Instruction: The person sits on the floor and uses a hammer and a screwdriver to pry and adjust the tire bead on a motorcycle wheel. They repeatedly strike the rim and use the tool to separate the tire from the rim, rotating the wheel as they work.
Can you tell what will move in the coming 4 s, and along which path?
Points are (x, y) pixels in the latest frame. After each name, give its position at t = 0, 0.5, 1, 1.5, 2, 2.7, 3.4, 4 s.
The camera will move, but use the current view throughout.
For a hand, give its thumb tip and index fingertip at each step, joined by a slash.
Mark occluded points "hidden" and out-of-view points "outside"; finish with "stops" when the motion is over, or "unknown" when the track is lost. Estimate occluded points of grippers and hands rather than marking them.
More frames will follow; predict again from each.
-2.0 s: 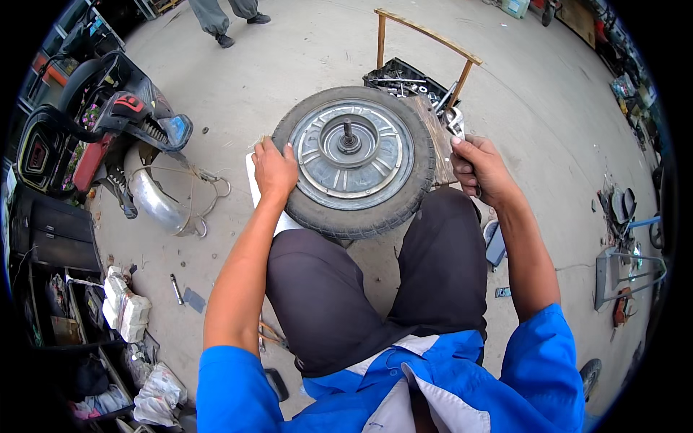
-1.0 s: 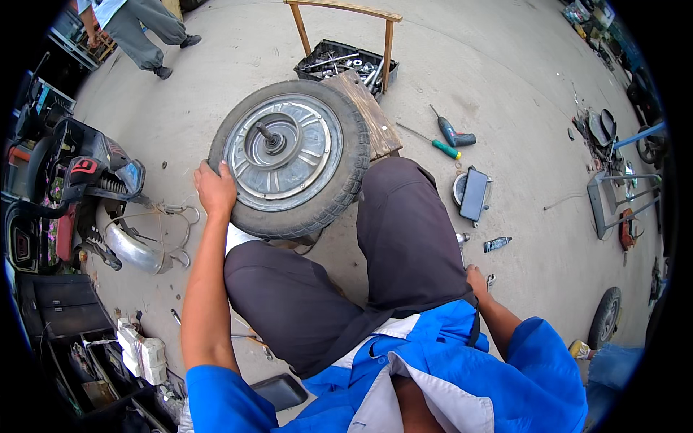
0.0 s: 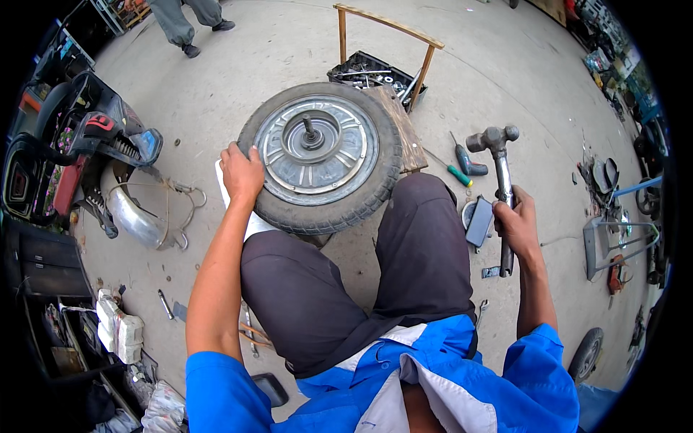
metal ball-peen hammer: (502, 182) (407, 150) (395, 131) (389, 149) (395, 164) (387, 197) (375, 213) (377, 212)
right hand: (496, 203)/(499, 201) (396, 163)/(402, 173) (384, 146)/(394, 157) (382, 161)/(392, 169) (387, 182)/(397, 188) (375, 214)/(388, 216) (367, 230)/(382, 229) (367, 237)/(382, 235)

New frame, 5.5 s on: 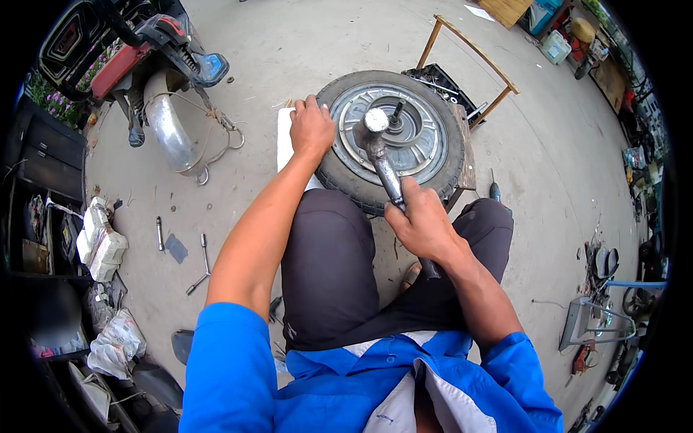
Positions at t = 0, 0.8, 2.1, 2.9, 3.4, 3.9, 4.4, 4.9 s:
metal ball-peen hammer: (390, 180) (371, 160) (359, 130) (355, 113) (418, 45) (398, 83) (402, 84) (431, 81)
left hand: (324, 106)/(314, 101) (314, 108)/(312, 102) (309, 109)/(311, 103) stops
right hand: (392, 209)/(407, 204) (376, 183)/(388, 178) (359, 141)/(372, 146) (356, 127)/(365, 132) (414, 60)/(423, 72) (399, 85)/(416, 92) (403, 91)/(421, 99) (430, 88)/(443, 99)

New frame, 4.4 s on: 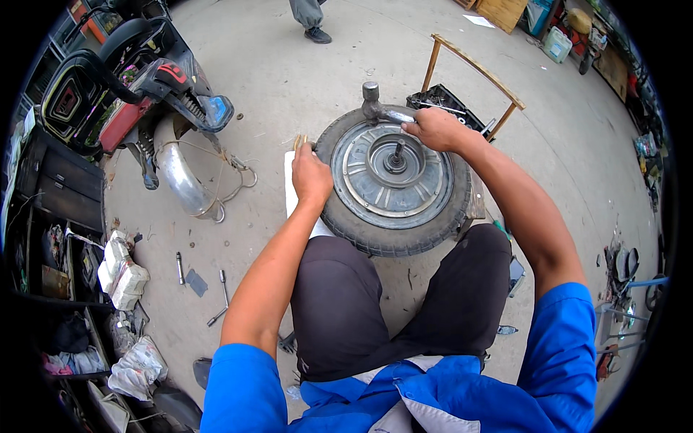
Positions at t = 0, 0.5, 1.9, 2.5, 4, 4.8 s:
metal ball-peen hammer: (402, 118) (430, 111) (441, 131) (460, 144) (487, 339) (475, 357)
right hand: (403, 126)/(422, 130) (430, 119)/(445, 127) (438, 138)/(452, 145) (459, 153)/(472, 164) (481, 343)/(477, 354) (467, 363)/(464, 371)

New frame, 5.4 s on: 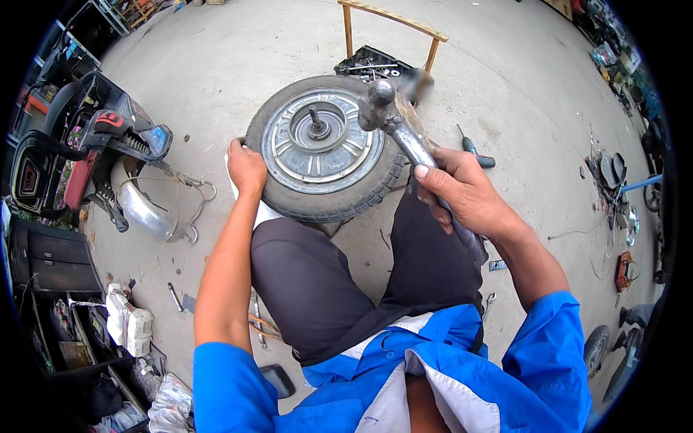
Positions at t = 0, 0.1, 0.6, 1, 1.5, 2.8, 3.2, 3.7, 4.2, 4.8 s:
metal ball-peen hammer: (417, 155) (389, 154) (348, 131) (304, 128) (323, 74) (359, 121) (296, 127) (289, 132) (483, 170) (508, 322)
left hand: (244, 147)/(242, 142) (245, 147)/(243, 141) (246, 147)/(243, 141) (248, 148)/(244, 141) (249, 148)/(244, 141) (250, 147)/(245, 140) (250, 149)/(246, 142) (248, 147)/(245, 140) (242, 147)/(240, 141) (234, 143)/(229, 137)
right hand: (419, 168)/(425, 187) (393, 156)/(406, 182) (359, 138)/(380, 165) (317, 132)/(340, 159) (324, 67)/(335, 93) (372, 121)/(383, 149) (317, 124)/(335, 155) (291, 122)/(307, 147) (474, 194)/(478, 192) (500, 323)/(503, 329)

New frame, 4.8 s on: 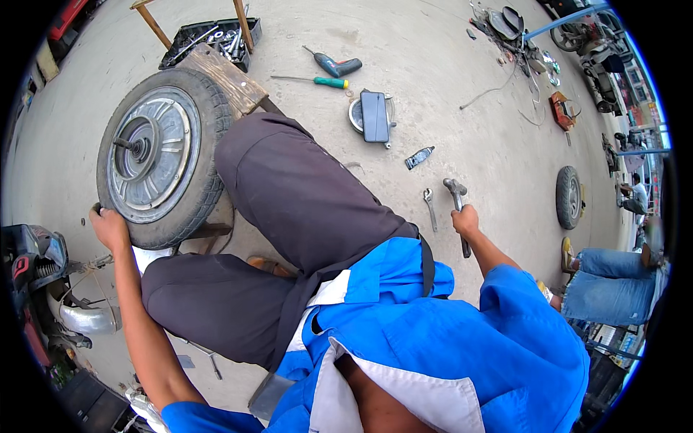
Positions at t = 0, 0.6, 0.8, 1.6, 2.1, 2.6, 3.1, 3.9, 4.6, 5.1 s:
green T-handle screwdriver: (252, 347) (252, 347) (252, 347) (252, 347) (252, 347) (252, 347) (252, 347) (252, 347) (238, 344) (53, 294)
left hand: (102, 209)/(97, 205) (99, 214)/(94, 210) (98, 213)/(94, 208) (102, 210)/(99, 206) (103, 208)/(100, 204) (108, 209)/(103, 204) (204, 329)/(205, 327) (303, 330)/(306, 332) (262, 335)/(264, 337) (102, 273)/(114, 283)
right hand: (453, 212)/(459, 216) (399, 220)/(406, 215) (374, 230)/(382, 220) (387, 223)/(391, 220) (396, 221)/(400, 218) (398, 215)/(401, 212) (397, 210)/(401, 207) (402, 206)/(405, 203) (398, 181)/(398, 177) (185, 82)/(195, 83)

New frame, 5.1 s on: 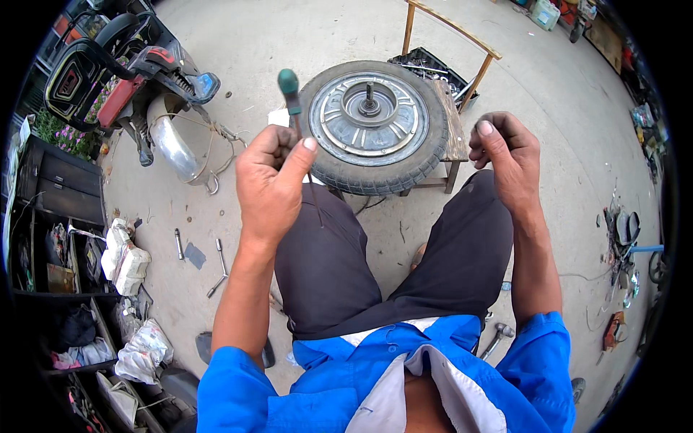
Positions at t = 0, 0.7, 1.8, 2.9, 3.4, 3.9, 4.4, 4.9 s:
green T-handle screwdriver: (292, 103) (432, 110) (416, 117) (421, 118) (422, 118) (421, 117) (425, 106) (393, 135)
left hand: (308, 145)/(303, 160) (314, 103)/(305, 100) (306, 111)/(289, 100) (310, 114)/(290, 100) stops
right hand: (484, 123)/(475, 123) (428, 118)/(433, 111) (417, 128)/(420, 117) (417, 119)/(434, 127) (417, 118)/(435, 128) (417, 117)/(435, 129) (416, 112)/(434, 116) (388, 141)/(408, 140)

